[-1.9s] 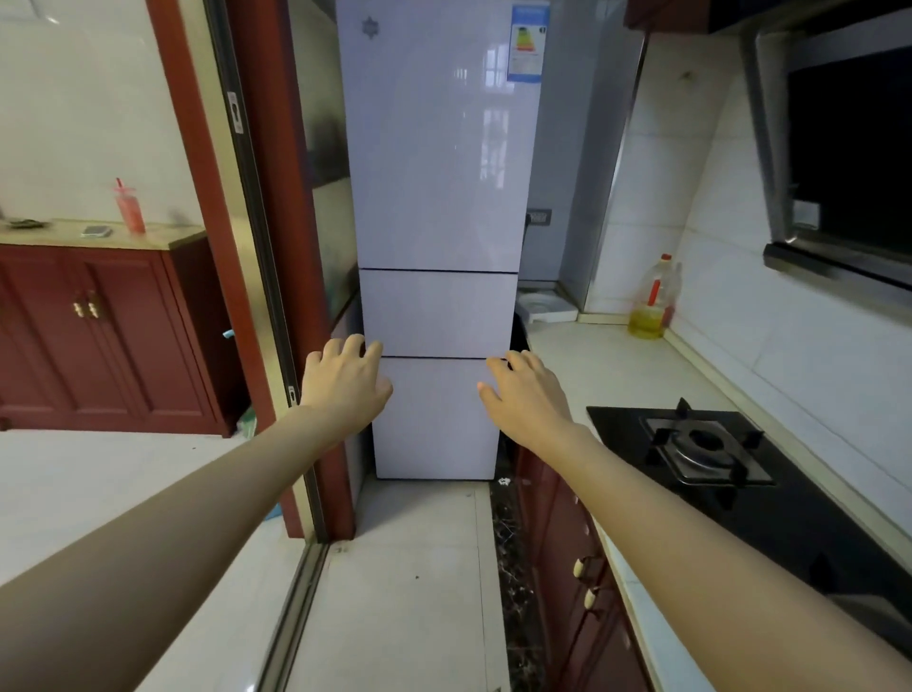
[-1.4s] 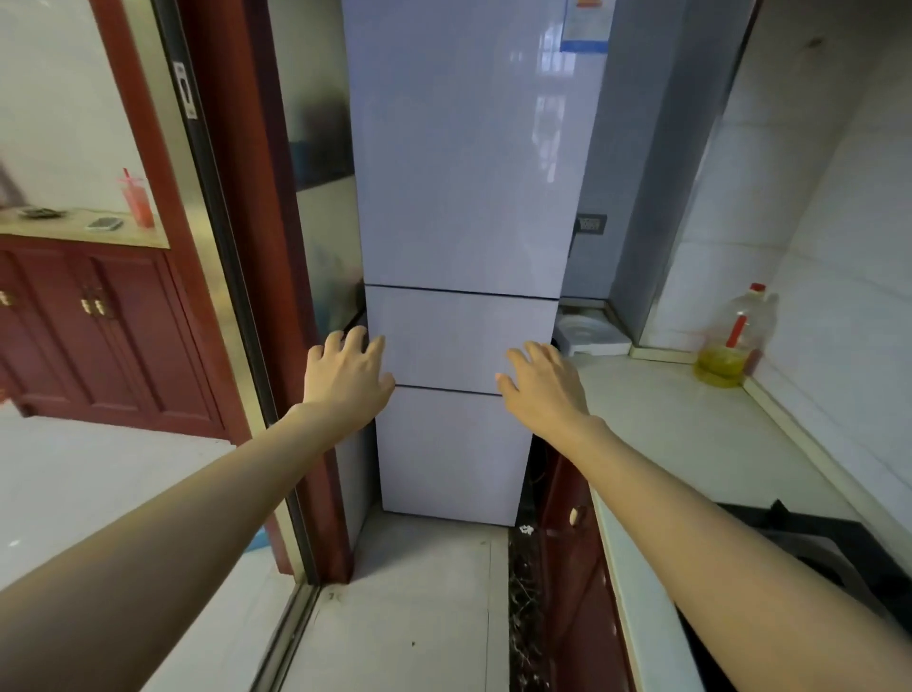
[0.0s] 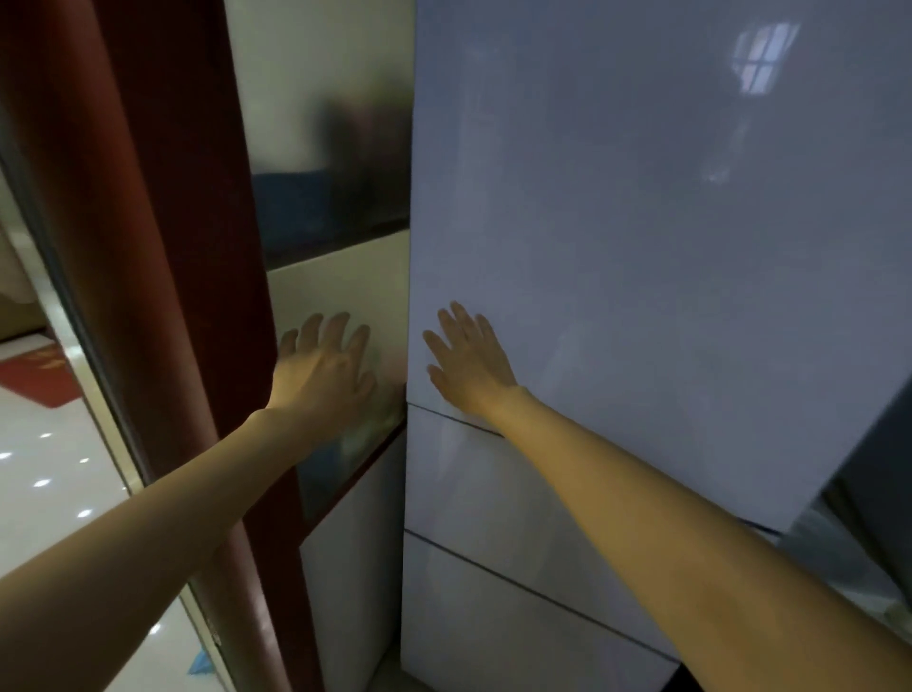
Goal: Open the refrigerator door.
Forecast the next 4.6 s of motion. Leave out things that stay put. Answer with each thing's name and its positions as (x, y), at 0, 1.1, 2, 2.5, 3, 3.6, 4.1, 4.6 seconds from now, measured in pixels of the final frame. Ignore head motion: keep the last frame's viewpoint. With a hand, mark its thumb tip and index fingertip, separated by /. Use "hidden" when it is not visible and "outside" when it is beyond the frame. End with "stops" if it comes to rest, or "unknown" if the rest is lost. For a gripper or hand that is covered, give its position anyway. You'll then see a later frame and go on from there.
upper refrigerator door: (641, 214) (583, 243) (771, 290) outside hidden hidden hidden hidden
left hand: (375, 369)/(365, 319) (328, 416)/(320, 369) (211, 623)/(234, 514) outside unknown
right hand: (430, 360)/(429, 324) (391, 372)/(398, 342) (344, 659)/(335, 561) outside unknown

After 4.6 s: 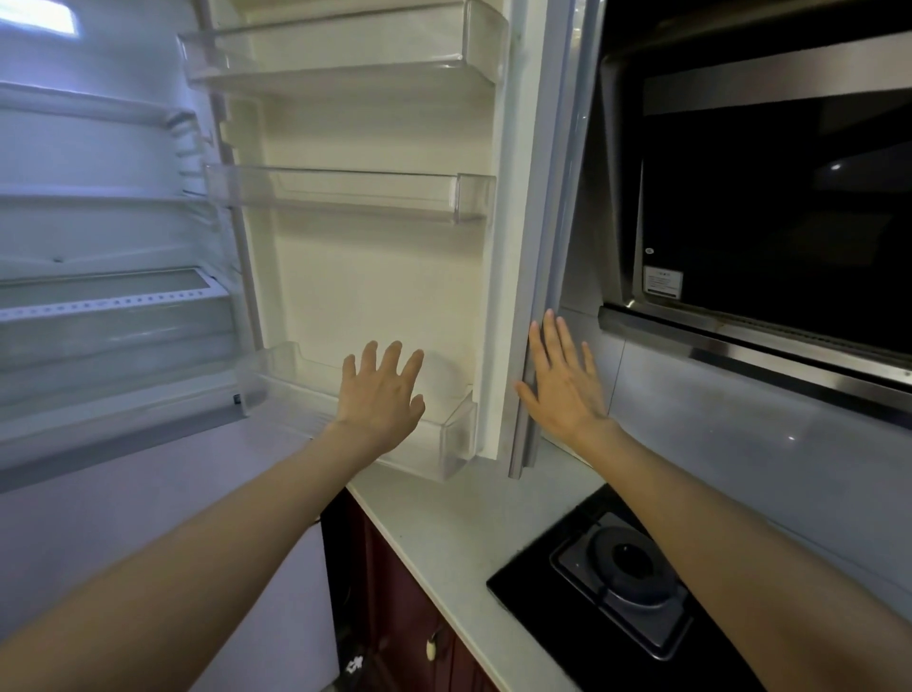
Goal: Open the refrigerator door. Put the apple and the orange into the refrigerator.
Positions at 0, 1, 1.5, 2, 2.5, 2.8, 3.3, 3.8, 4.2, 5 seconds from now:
left hand: (422, 388)/(417, 340) (474, 508)/(475, 477) outside/(667, 654) outside unknown
right hand: (519, 377)/(541, 321) (599, 514)/(614, 484) outside unknown

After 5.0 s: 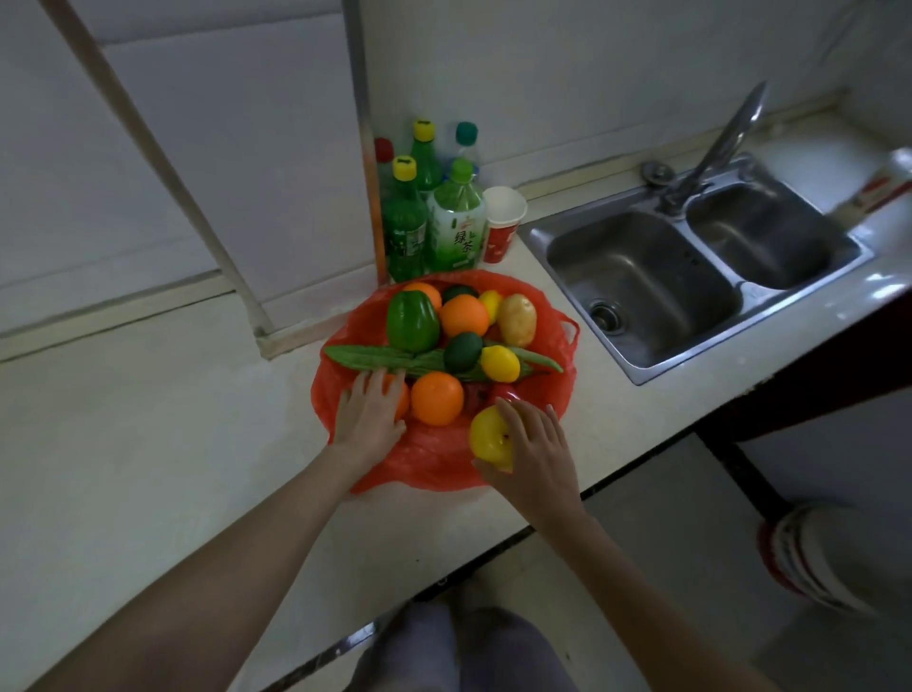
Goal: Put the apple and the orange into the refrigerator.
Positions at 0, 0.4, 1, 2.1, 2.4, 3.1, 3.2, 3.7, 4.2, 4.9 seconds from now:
yellow apple: (497, 435) (496, 437) (410, 433) hidden hidden hidden hidden hidden hidden hidden
orange: (388, 397) (386, 395) (282, 483) hidden hidden hidden hidden hidden hidden hidden
left hand: (402, 419)/(400, 368) (395, 423)/(397, 370) (315, 507)/(273, 450) unknown
right hand: (474, 463)/(500, 403) (471, 463)/(500, 401) (399, 474)/(397, 398) unknown

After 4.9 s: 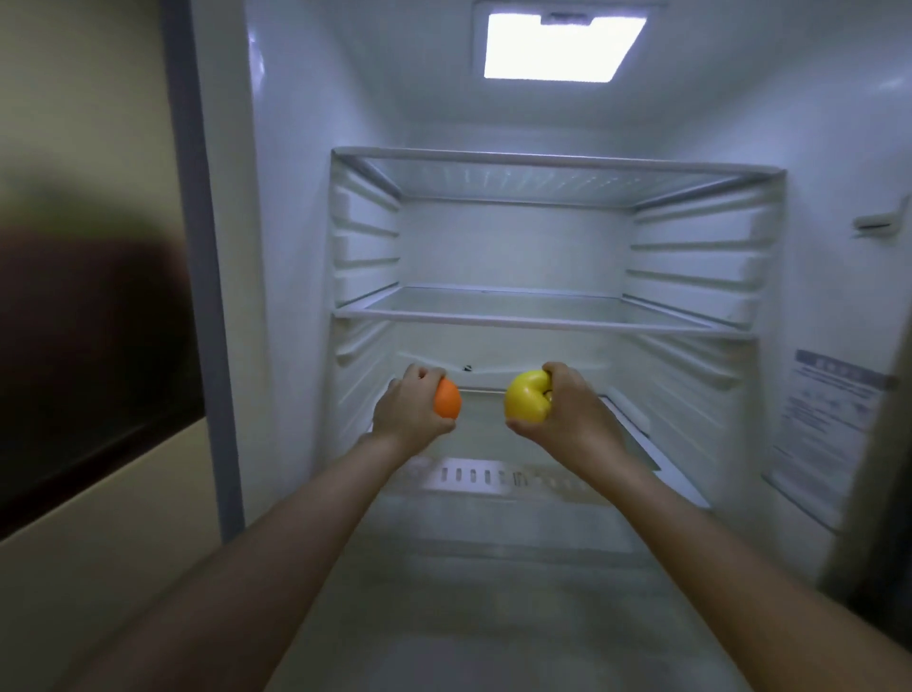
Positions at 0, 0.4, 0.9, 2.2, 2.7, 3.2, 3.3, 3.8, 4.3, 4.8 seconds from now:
yellow apple: (532, 398) (521, 405) (510, 401) (493, 398) (493, 398) (493, 398) (493, 398) (493, 398) hidden hidden
left hand: (454, 422)/(443, 374) (460, 414)/(450, 382) (462, 402)/(450, 375) (445, 428)/(437, 404) (459, 553)/(443, 492) outside/(476, 650) outside unknown
right hand: (507, 418)/(543, 364) (501, 423)/(532, 380) (492, 418)/(519, 377) (496, 408)/(520, 379) (548, 530)/(567, 487) outside outside unknown

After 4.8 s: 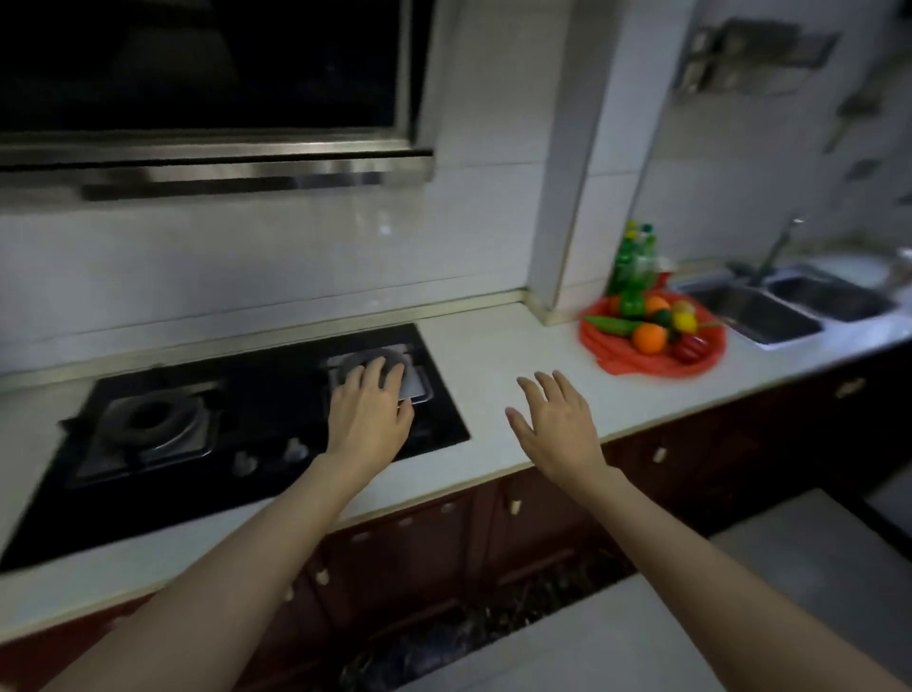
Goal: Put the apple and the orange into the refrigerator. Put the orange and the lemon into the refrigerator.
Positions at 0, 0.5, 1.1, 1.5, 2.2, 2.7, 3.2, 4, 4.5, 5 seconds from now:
orange: (650, 338) (650, 338) (650, 338) (650, 338) (654, 336) (645, 326) (636, 333) (599, 384) (607, 578) outside
yellow lemon: (685, 322) (685, 322) (685, 322) (685, 322) (685, 322) (685, 322) (681, 321) (617, 318) (574, 423) (302, 434)
left hand: (406, 398)/(394, 363) (579, 344)/(576, 319) (682, 354)/(678, 333) (678, 345)/(670, 327) (660, 348)/(656, 324) (654, 338)/(646, 313) (651, 344)/(632, 319) (621, 387)/(593, 364) (631, 552)/(603, 558) outside
right hand: (510, 406)/(524, 374) (658, 375)/(679, 356) (762, 378)/(777, 366) (742, 362)/(749, 352) (705, 343)/(709, 334) (692, 324)/(694, 313) (676, 328)/(673, 313) (621, 330)/(601, 310) (579, 441)/(544, 413) (313, 461)/(230, 415)

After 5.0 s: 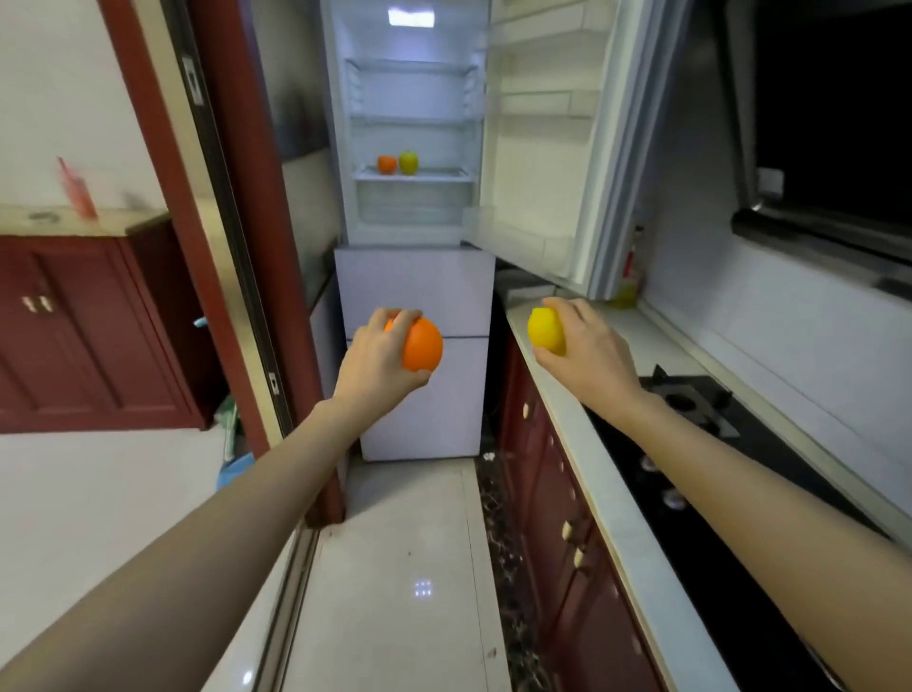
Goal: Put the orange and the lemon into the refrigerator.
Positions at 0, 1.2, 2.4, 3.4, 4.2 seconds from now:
orange: (415, 345) (403, 204) (425, 194) (431, 162) (429, 160)
yellow lemon: (546, 328) (497, 197) (494, 238) stops
left hand: (429, 373)/(418, 312) (410, 217)/(404, 185) (430, 204)/(426, 179) (433, 170)/(434, 152) (428, 162)/(429, 154)
right hand: (538, 344)/(545, 298) (485, 201)/(491, 186) (461, 185)/(464, 180) (446, 166)/(453, 159) (441, 173)/(446, 166)

